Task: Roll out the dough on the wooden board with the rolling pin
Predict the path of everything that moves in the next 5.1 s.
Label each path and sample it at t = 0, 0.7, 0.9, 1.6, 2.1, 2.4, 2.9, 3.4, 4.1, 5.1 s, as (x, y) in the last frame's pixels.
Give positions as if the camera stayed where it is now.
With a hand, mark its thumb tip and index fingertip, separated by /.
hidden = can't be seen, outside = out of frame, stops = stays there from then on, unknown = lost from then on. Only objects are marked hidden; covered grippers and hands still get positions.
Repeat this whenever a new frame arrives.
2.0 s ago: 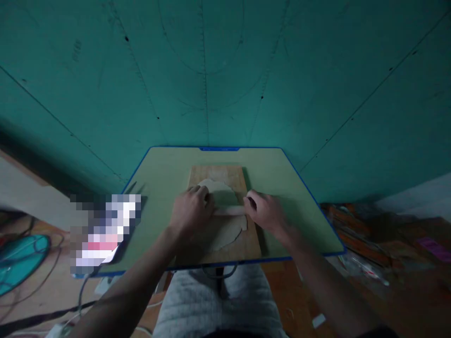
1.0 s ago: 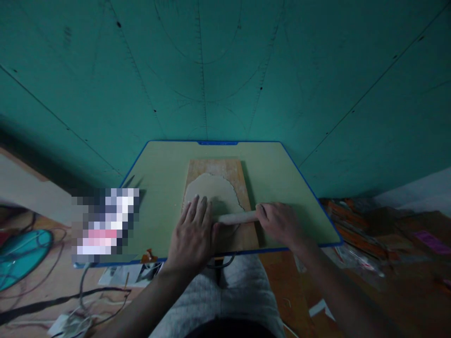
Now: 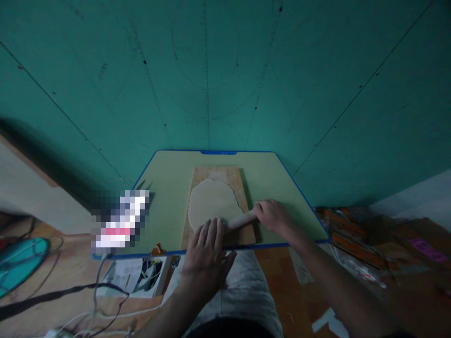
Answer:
wooden rolling pin: (235, 223) (226, 227) (226, 227) (237, 235) (224, 235) (196, 239) (199, 228) (204, 232) (199, 214) (206, 203)
left hand: (232, 248)/(223, 222) (213, 276)/(217, 240) (216, 273)/(219, 238) (230, 282)/(237, 244) (206, 271)/(214, 243) (163, 260)/(172, 245) (197, 230)/(191, 209) (199, 243)/(190, 219) (193, 202)/(191, 196) (206, 186)/(201, 181)
right hand: (256, 204)/(256, 213) (226, 194)/(220, 194) (216, 188)/(214, 188) (232, 205)/(225, 190) (229, 210)/(217, 198) (215, 224)/(209, 213) (208, 218)/(204, 201) (216, 232)/(210, 212) (203, 205)/(203, 191) (220, 206)/(214, 198)

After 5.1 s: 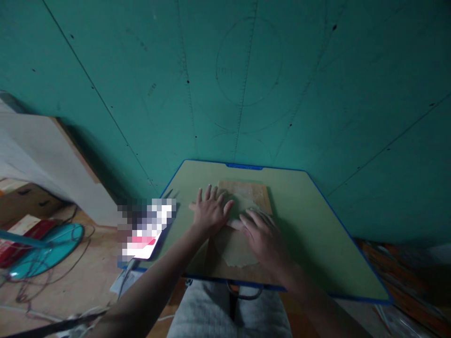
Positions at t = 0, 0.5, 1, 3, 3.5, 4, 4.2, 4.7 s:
wooden rolling pin: (229, 221) (236, 209) (237, 208) (234, 191) stops
left hand: (231, 202)/(225, 195) (242, 178)/(237, 184) (239, 201)/(236, 198) (232, 175)/(227, 175) (230, 171)/(227, 176) (232, 176)/(228, 180) (230, 176)/(227, 182) (229, 169)/(225, 175)
right hand: (244, 227)/(239, 217) (247, 212)/(250, 199) (250, 211)/(251, 199) (247, 181)/(246, 178) (250, 176)/(248, 178) (251, 179)/(249, 183) stops

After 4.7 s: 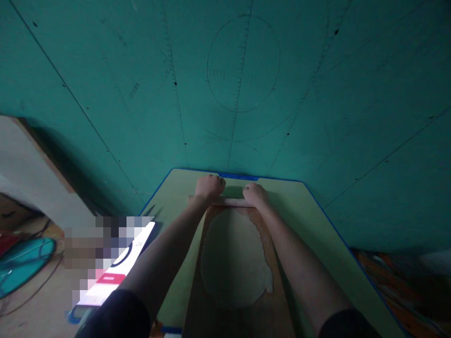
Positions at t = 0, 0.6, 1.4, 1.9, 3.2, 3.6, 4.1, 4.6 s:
wooden rolling pin: (226, 202) (225, 207) (227, 206) (228, 215) (230, 231) (241, 250) (259, 243) (246, 250)
left hand: (221, 179)/(216, 186) (222, 192)/(216, 193) (222, 194)/(216, 189) (221, 210)/(214, 194) (222, 230)/(222, 217) (247, 225)/(249, 215) (284, 219)/(282, 207) (257, 222)/(261, 210)
right hand: (245, 189)/(242, 193) (246, 197)/(243, 198) (243, 196)/(242, 191) (246, 214)/(245, 207) (254, 252)/(248, 237) (253, 293)/(238, 265) (272, 289)/(263, 251) (228, 313)/(216, 280)

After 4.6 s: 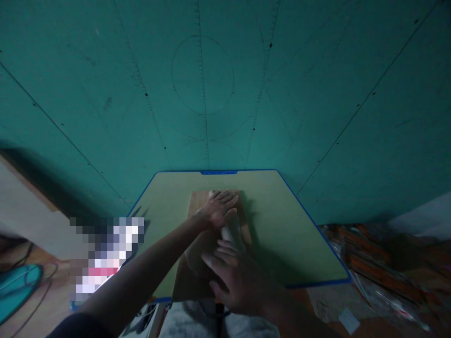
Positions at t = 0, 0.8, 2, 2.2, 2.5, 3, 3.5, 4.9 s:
wooden rolling pin: (226, 233) (245, 227) (236, 236) (237, 236) (223, 238) (218, 252) (224, 255) (225, 269)
left hand: (236, 209)/(240, 199) (264, 194)/(263, 193) (257, 210)/(258, 199) (260, 213)/(262, 202) (232, 215)/(237, 208) (229, 222)/(235, 213) (239, 225)/(248, 215) (246, 235)/(256, 222)
right hand: (210, 281)/(200, 258) (250, 251)/(241, 226) (240, 273)/(227, 244) (243, 272)/(232, 243) (210, 274)/(199, 266) (186, 320)/(189, 321) (180, 332)/(196, 334) outside

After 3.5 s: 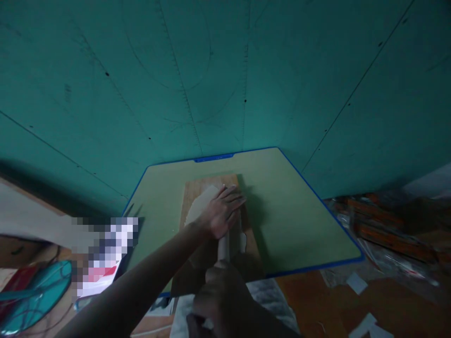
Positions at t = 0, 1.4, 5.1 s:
wooden rolling pin: (223, 244) (225, 258) hidden
left hand: (238, 211)/(248, 200) (246, 222)/(255, 207) (260, 249)/(249, 221)
right hand: (185, 322)/(201, 321) outside/(189, 328) unknown

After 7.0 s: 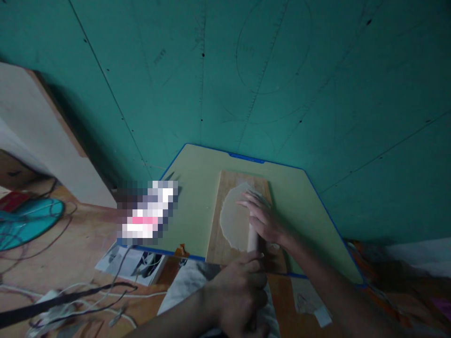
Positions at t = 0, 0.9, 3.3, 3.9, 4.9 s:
wooden rolling pin: (253, 240) (250, 249) (228, 246) (231, 242) (246, 244)
left hand: (264, 333)/(255, 311) (261, 244)/(267, 243) (227, 290)/(222, 286) (238, 289)/(234, 250) (251, 299)/(240, 247)
right hand: (251, 216)/(236, 205) (238, 336)/outside (207, 212)/(188, 200) (220, 211)/(205, 202) (245, 201)/(241, 187)

